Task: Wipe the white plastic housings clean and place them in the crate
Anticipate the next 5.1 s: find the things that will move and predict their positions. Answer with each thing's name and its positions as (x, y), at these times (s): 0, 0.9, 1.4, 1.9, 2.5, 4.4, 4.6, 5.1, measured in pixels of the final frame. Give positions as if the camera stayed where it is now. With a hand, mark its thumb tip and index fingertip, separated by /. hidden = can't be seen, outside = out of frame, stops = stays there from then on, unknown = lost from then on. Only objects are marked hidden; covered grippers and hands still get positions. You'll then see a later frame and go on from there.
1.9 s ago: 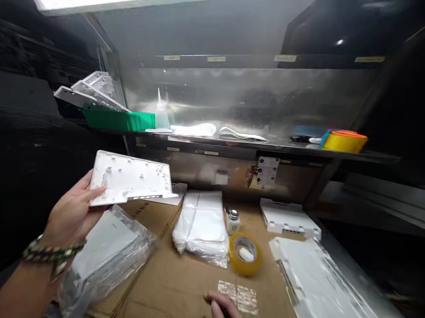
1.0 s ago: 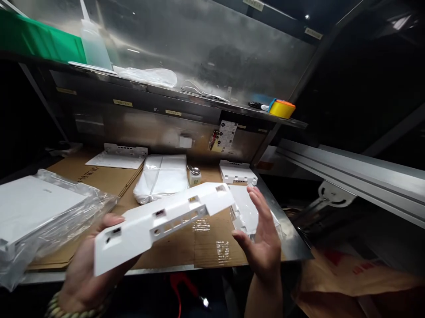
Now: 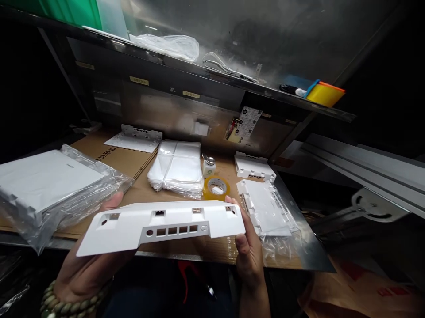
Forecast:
white plastic housing: (163, 225) (180, 216) (169, 209) (169, 211) (166, 212) (142, 205) (140, 200) (137, 204)
small white wipe: (217, 190) hidden hidden hidden hidden (213, 189) (215, 189) (222, 166)
right hand: (238, 235)/(233, 202) (234, 226)/(230, 201) (231, 227)/(233, 212) (229, 231)/(232, 216) (226, 233)/(229, 217) (215, 190)/(215, 182) (216, 189)/(220, 189) (220, 166)/(223, 164)

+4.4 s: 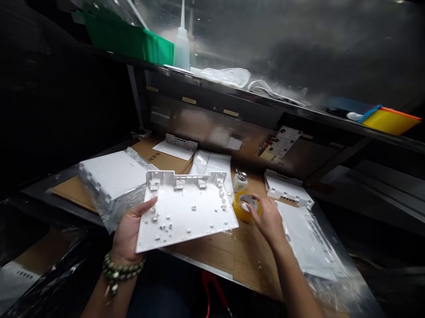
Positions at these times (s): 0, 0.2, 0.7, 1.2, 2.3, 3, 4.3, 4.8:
white plastic housing: (186, 210) (188, 206) (184, 209) (195, 205) (196, 203) (186, 210) hidden (201, 225)
small white wipe: (246, 206) (245, 206) (255, 184) (244, 175) (190, 243) (251, 226) (262, 203) (240, 196)
left hand: (160, 205)/(175, 191) (158, 195)/(177, 184) (158, 197)/(176, 184) (171, 204)/(177, 196) (182, 189)/(185, 179) (155, 192)/(178, 182) unknown
right hand: (248, 207)/(247, 199) (245, 206)/(249, 206) (253, 184)/(255, 181) (243, 173)/(245, 175) (191, 243)/(188, 237) (254, 228)/(253, 221) (261, 204)/(259, 198) (243, 205)/(244, 194)

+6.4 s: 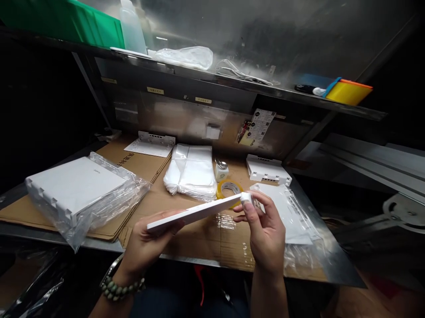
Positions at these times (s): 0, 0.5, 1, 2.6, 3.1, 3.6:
white plastic housing: (196, 212) (192, 212) (191, 209) (174, 212) (103, 290) outside
small white wipe: (246, 199) (245, 203) (204, 223) (232, 192) stops
red air blow gun: (201, 276) (201, 276) (201, 276) (201, 276) (180, 298) outside
left hand: (183, 226)/(183, 215) (181, 225)/(180, 214) (188, 226)/(196, 212) (157, 228)/(158, 219) unknown
right hand: (246, 204)/(247, 193) (245, 206)/(246, 196) (203, 219)/(202, 212) (228, 188)/(232, 185) unknown

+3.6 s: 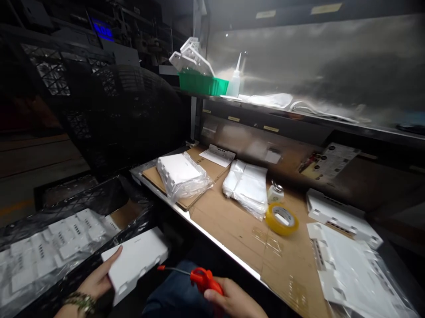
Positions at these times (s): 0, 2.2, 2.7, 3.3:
white plastic housing: (136, 261) hidden (251, 257) (332, 292)
red air blow gun: (205, 283) (223, 289) (233, 285) (247, 278)
right hand: (207, 293)/(206, 299) (222, 303)/(228, 301) (295, 272)/(265, 261) outside

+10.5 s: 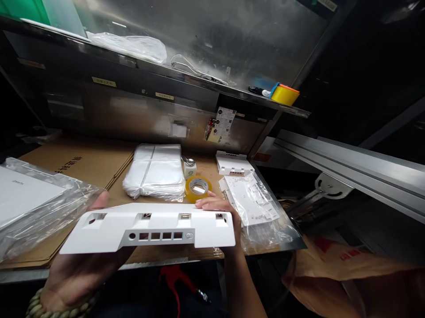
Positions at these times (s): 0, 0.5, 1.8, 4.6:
white plastic housing: (151, 228) (169, 227) (151, 222) outside
red air blow gun: (175, 277) (175, 277) (175, 277) outside
left hand: (100, 200)/(131, 201) (118, 198)/(155, 197) (57, 212)/(111, 203) outside
right hand: (205, 219)/(205, 211) (211, 215)/(208, 205) (222, 225)/(218, 203) outside

